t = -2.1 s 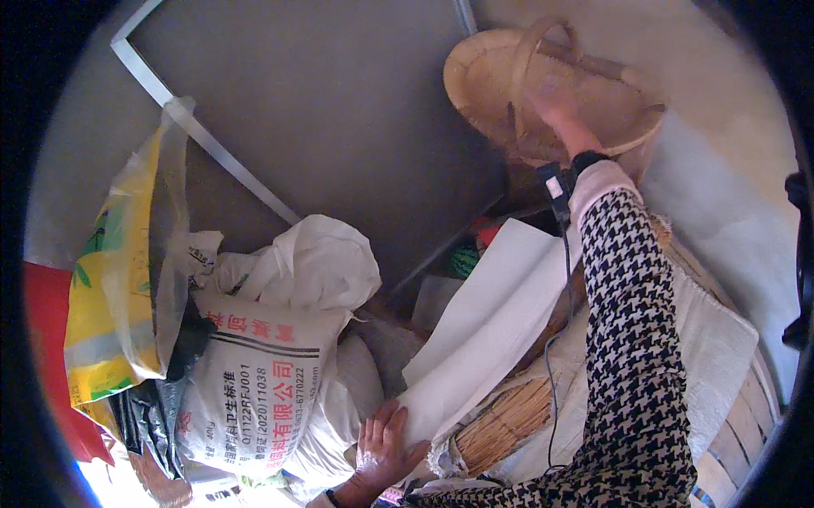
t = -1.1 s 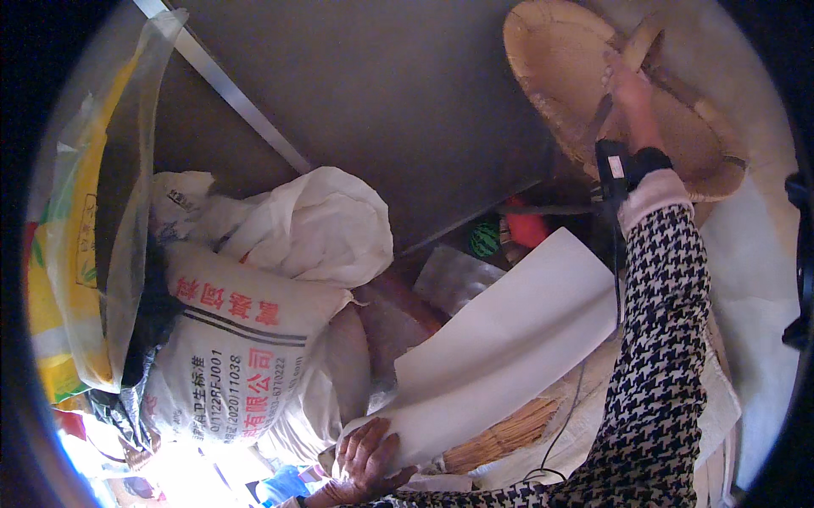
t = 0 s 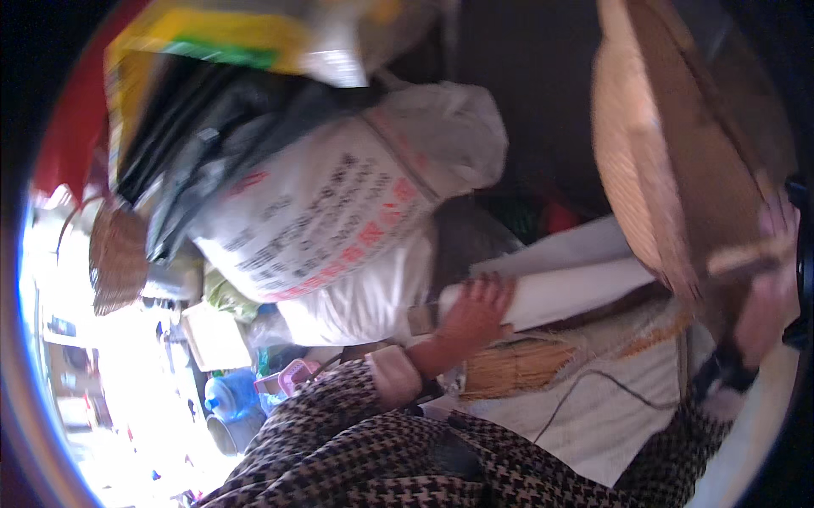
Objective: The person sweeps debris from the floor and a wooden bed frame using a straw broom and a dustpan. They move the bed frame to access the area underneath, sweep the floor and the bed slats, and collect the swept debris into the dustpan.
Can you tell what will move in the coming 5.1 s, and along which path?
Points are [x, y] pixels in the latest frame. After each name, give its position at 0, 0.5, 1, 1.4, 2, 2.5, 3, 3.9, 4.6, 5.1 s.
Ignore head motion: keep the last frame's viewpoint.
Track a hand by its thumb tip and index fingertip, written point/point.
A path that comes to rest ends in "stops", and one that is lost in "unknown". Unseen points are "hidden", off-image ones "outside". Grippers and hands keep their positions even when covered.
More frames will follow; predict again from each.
oval woven basket with thick handle: [674, 159] [609, 355] [420, 448] [350, 492] [234, 494] [192, 479] [179, 476] [164, 398] stops
left hand: [510, 327]/[507, 279] [494, 368]/[503, 345] [374, 454]/[379, 442] [318, 468]/[324, 458] [221, 467]/[227, 465] [198, 493]/[202, 491] outside/[227, 507] outside outside [212, 488]/[215, 488]

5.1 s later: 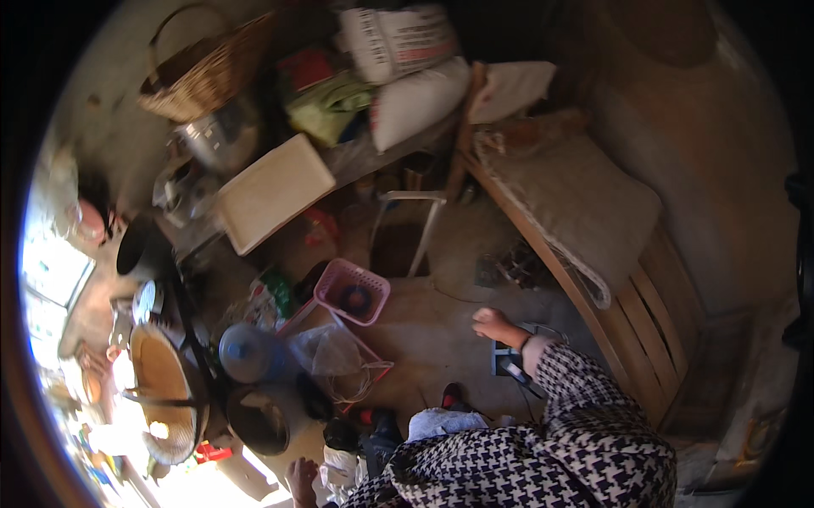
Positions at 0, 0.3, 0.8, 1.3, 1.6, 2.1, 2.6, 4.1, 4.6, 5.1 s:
wooden slatted bed frame: [598, 254] [598, 254] [598, 254] [598, 254] [598, 254] [598, 254] [602, 202] [601, 201] [603, 204] [634, 227]
left hand: [301, 460]/[305, 461] [375, 369]/[378, 372] [420, 291]/[422, 296] [424, 117]/[424, 125] [462, 78]/[457, 81] [456, 63]/[451, 66] [463, 65]/[455, 65] [457, 72]/[443, 69] [445, 73]/[436, 74] [429, 87]/[417, 82]
right hand: [474, 329]/[474, 325] [579, 387]/[580, 387] [567, 382]/[569, 381] [517, 242]/[516, 244] [535, 242]/[525, 244] [531, 274]/[520, 271] [506, 270]/[511, 272] [500, 276]/[507, 279] [514, 282]/[512, 277] [517, 303]/[510, 302]

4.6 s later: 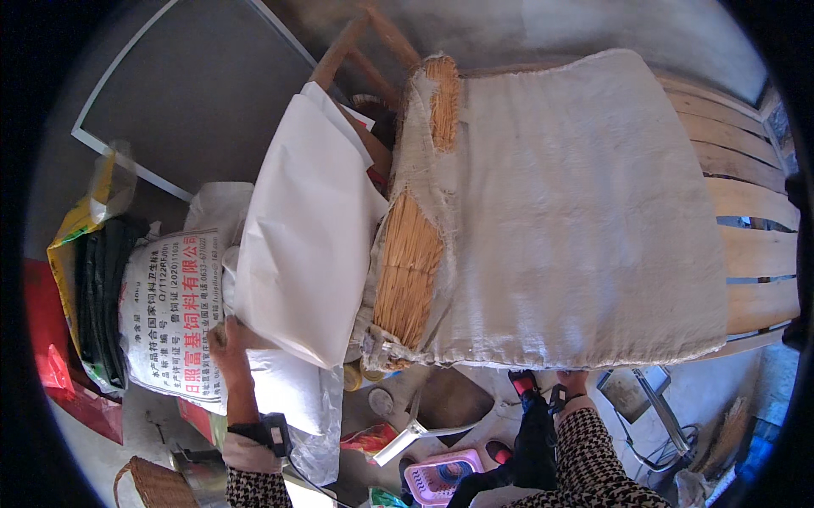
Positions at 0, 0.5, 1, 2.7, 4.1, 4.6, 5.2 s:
wooden slatted bed frame: [636, 216] [688, 246] [694, 237] stops
left hand: [229, 321]/[228, 326] [248, 338]/[238, 337] [260, 328]/[238, 324] unknown
right hand: [581, 354]/[572, 348] [603, 392]/[594, 390] [655, 493]/[655, 490] unknown

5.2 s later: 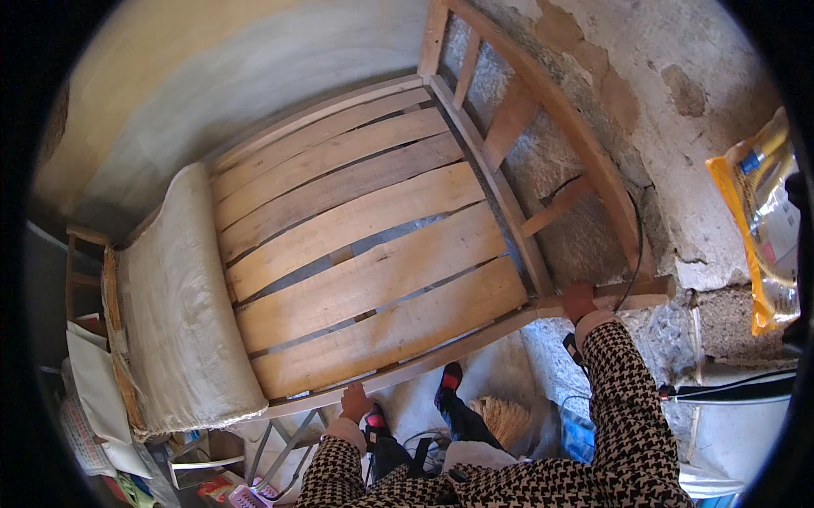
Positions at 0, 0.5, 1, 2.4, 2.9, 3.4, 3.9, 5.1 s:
wooden slatted bed frame: [280, 279] [286, 283] [284, 280] [296, 270] [281, 285] [288, 277] [285, 276] [263, 307]
left hand: [372, 398]/[359, 385] [365, 397]/[356, 382] [364, 396]/[354, 382] [363, 400]/[353, 387] [362, 404]/[356, 392] [361, 401]/[353, 390] [363, 407]/[356, 397] [323, 422]/[316, 414]
right hand: [570, 300]/[573, 298] [573, 294]/[579, 294] [562, 299]/[576, 291] [540, 319]/[548, 312] [491, 358]/[476, 351] [478, 345]/[463, 343] [481, 355]/[468, 349] [435, 417]/[434, 406]

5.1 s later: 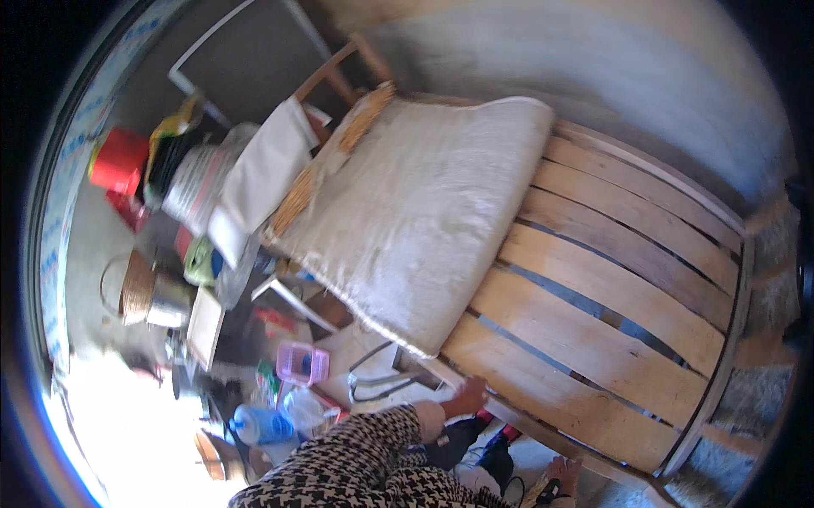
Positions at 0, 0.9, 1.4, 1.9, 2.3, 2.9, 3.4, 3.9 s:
straw broom: [547, 493] [547, 493] [547, 493] [547, 493] [547, 493] [543, 499] outside outside
left hand: [483, 396]/[483, 385] [340, 350]/[336, 349] [366, 343]/[361, 339] [402, 372]/[402, 363] [466, 383]/[464, 372] [451, 383]/[453, 376] [451, 383]/[458, 369] [446, 404]/[440, 392]
right hand: [550, 463]/[560, 455] [482, 505]/[476, 500] outside outside [476, 501]/[479, 502] [540, 488]/[549, 491] outside outside

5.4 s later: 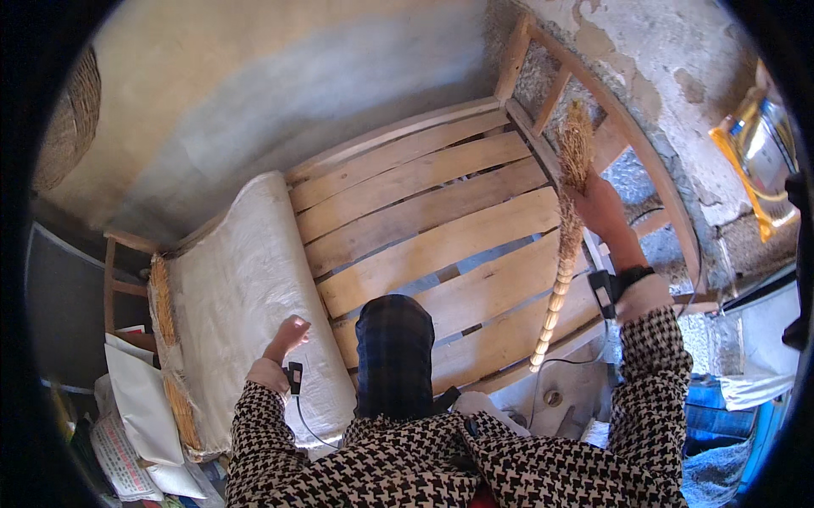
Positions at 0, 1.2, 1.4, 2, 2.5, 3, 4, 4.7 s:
straw broom: [574, 184] [450, 225] [429, 214] [474, 167] [531, 156] [514, 159] [391, 120] [386, 134]
left hand: [309, 324]/[306, 328] [332, 203]/[329, 194] [331, 203]/[328, 193] [328, 191]/[324, 182] [326, 191]/[323, 182] [324, 196]/[321, 187] [330, 205]/[327, 192] [338, 201]/[332, 192]
right hand: [569, 188]/[581, 173] [486, 278]/[498, 271] [482, 258]/[493, 250] [498, 212]/[513, 211] [525, 199]/[537, 205] [513, 214]/[527, 211] [437, 133]/[440, 123] [432, 132]/[432, 120]

